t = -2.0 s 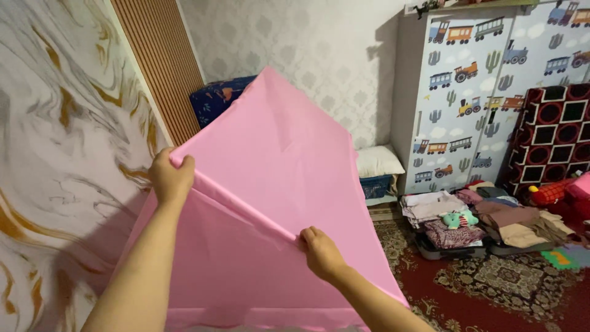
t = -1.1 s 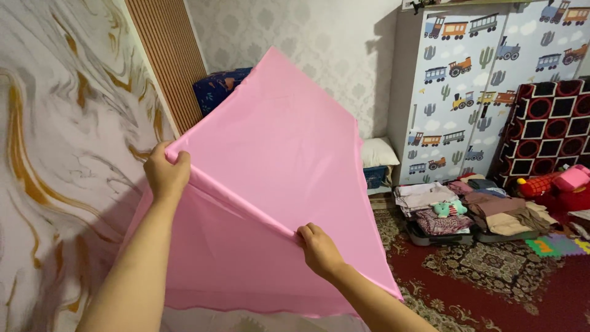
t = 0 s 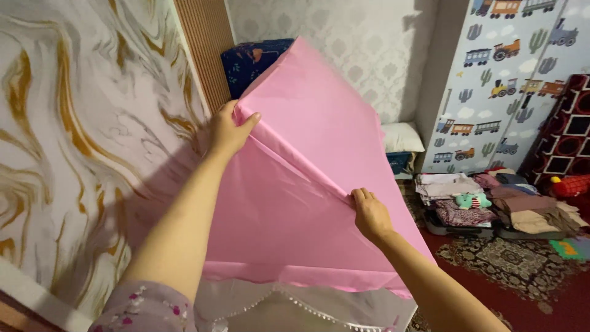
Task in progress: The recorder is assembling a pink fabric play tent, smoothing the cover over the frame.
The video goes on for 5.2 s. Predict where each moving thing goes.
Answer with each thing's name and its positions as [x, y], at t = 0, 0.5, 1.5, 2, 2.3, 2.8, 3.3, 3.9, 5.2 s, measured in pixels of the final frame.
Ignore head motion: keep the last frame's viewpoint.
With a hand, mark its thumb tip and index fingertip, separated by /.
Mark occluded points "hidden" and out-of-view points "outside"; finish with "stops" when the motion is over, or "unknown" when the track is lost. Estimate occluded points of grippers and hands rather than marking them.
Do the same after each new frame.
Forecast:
pink fabric play tent: [300, 184] [292, 186] [337, 186] [352, 187] [364, 192] [354, 185] [330, 178] [290, 181] [277, 205]
left hand: [258, 116]/[239, 101] [227, 149]/[212, 133] [268, 214]/[264, 205] [286, 219]/[281, 209] [308, 230]/[303, 220] [286, 213]/[282, 203] [243, 191]/[239, 182] [174, 177]/[170, 169] [204, 194]/[183, 163]
right hand: [357, 204]/[353, 197] [362, 199]/[359, 194] [473, 173]/[467, 165] [478, 172]/[472, 165] [488, 179]/[485, 175] [468, 176]/[469, 173] [437, 160]/[438, 157] [378, 161]/[378, 159] [343, 236]/[343, 229]

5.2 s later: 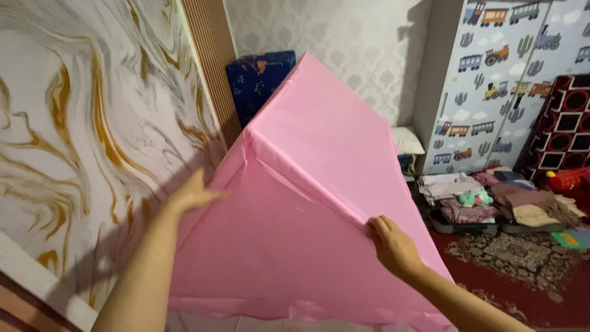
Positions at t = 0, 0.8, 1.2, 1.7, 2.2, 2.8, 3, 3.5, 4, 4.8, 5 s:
pink fabric play tent: [302, 203] [314, 196] [317, 186] [319, 175] [322, 167] [321, 160] [319, 158] [320, 162] stops
left hand: [230, 194]/[207, 165] [267, 122]/[242, 111] [258, 112]/[237, 104] [268, 97]/[253, 88] [277, 88]/[263, 80] [280, 89]/[263, 80] [286, 93]/[269, 82] [295, 103]/[275, 89] [260, 136]/[250, 125] [263, 149]/[252, 126] [263, 151]/[252, 128]
right hand: [370, 232]/[369, 225] [395, 262]/[396, 242] [408, 251]/[400, 244] [404, 229]/[401, 226] [408, 215]/[404, 213] [402, 204]/[401, 202] [403, 203]/[403, 202] [391, 200]/[396, 193] [387, 186]/[390, 187] stops

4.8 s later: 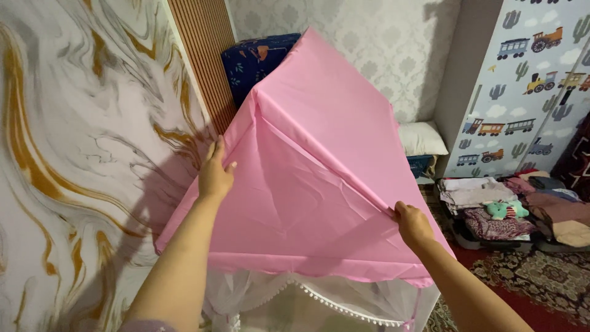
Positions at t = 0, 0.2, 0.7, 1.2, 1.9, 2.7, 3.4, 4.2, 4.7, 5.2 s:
pink fabric play tent: [309, 184] [309, 186] [309, 186] [307, 186] [296, 192] stops
left hand: [235, 164]/[219, 136] [235, 167]/[220, 137] [235, 171]/[220, 141] [233, 171]/[220, 141] [234, 171]/[223, 144] [235, 172]/[222, 144] [225, 179]/[212, 152] [224, 179]/[212, 151] [225, 183]/[213, 154] [225, 184]/[212, 154]
right hand: [393, 213]/[398, 213] [393, 211]/[398, 212] [395, 212]/[398, 211] [393, 214]/[397, 214] [391, 218]/[395, 218] [391, 220]/[394, 220] [380, 223]/[384, 223] [376, 223]/[382, 225] [379, 225]/[384, 225] [382, 227]/[385, 226]

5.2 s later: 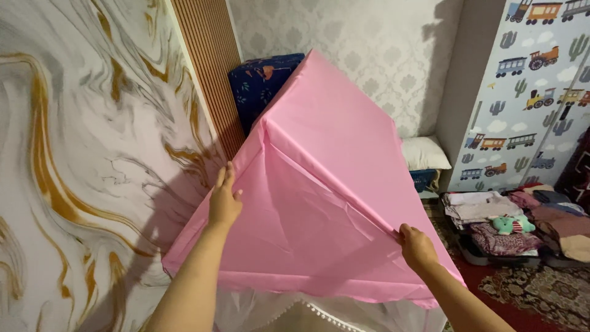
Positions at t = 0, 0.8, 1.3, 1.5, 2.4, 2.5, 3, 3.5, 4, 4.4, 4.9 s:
pink fabric play tent: [309, 203] [298, 100] stops
left hand: [241, 192]/[229, 162] [357, 235]/[356, 215] [399, 201]/[393, 184] [402, 207]/[396, 192] [397, 130]/[386, 121] [386, 121]/[376, 113] [346, 107]/[336, 101] [300, 95]/[290, 87] [295, 89]/[287, 79] [298, 95]/[290, 86] [304, 112]/[295, 104]
right hand: [399, 237]/[403, 235] [428, 234]/[429, 236] [471, 213]/[467, 205] [474, 209]/[465, 203] [430, 121]/[423, 117] [420, 112]/[414, 108] [385, 89]/[380, 90] [336, 84]/[333, 83] [306, 89]/[303, 88] [297, 91]/[292, 86] [298, 93]/[291, 84]

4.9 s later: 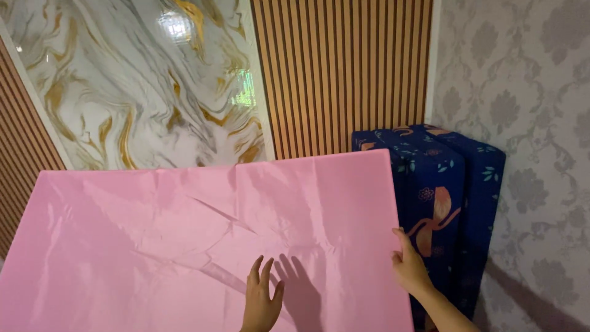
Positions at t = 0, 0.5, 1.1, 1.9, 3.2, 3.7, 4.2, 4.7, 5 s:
pink fabric play tent: [212, 267] [212, 267] [212, 267] [190, 280] [165, 264] [152, 259] [155, 252] [151, 248] [149, 251]
left hand: [282, 284]/[271, 257] [281, 290]/[271, 265] [272, 293]/[262, 269] [252, 308]/[242, 286] [201, 203]/[188, 181] [122, 179]/[113, 156] [91, 177]/[95, 164] [47, 186]/[50, 170] [49, 188]/[50, 174]
right hand: [392, 254]/[394, 229] [400, 268]/[401, 237] [402, 268]/[405, 237] [364, 252]/[370, 219] [203, 202]/[205, 169] [166, 309]/[158, 255] outside/[96, 307] outside outside

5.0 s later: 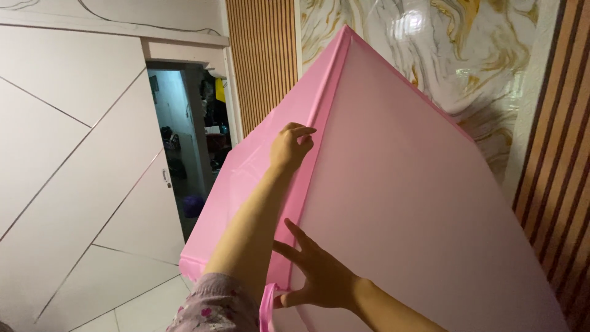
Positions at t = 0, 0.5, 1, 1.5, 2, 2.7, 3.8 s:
pink fabric play tent: [341, 217] [341, 221] [336, 213] [344, 209] [354, 202] [351, 200] [385, 242]
left hand: [310, 139]/[314, 130] [312, 142]/[318, 133] [294, 128]/[297, 123] [278, 140]/[281, 124] [259, 143]/[256, 132] [284, 164]/[291, 152] [527, 290]/[527, 270]
right hand: [279, 307]/[266, 238] [290, 285]/[296, 219] outside/[273, 284] [266, 304]/[257, 229] [261, 279]/[248, 212] [313, 207]/[303, 192] [510, 199]/[517, 194]

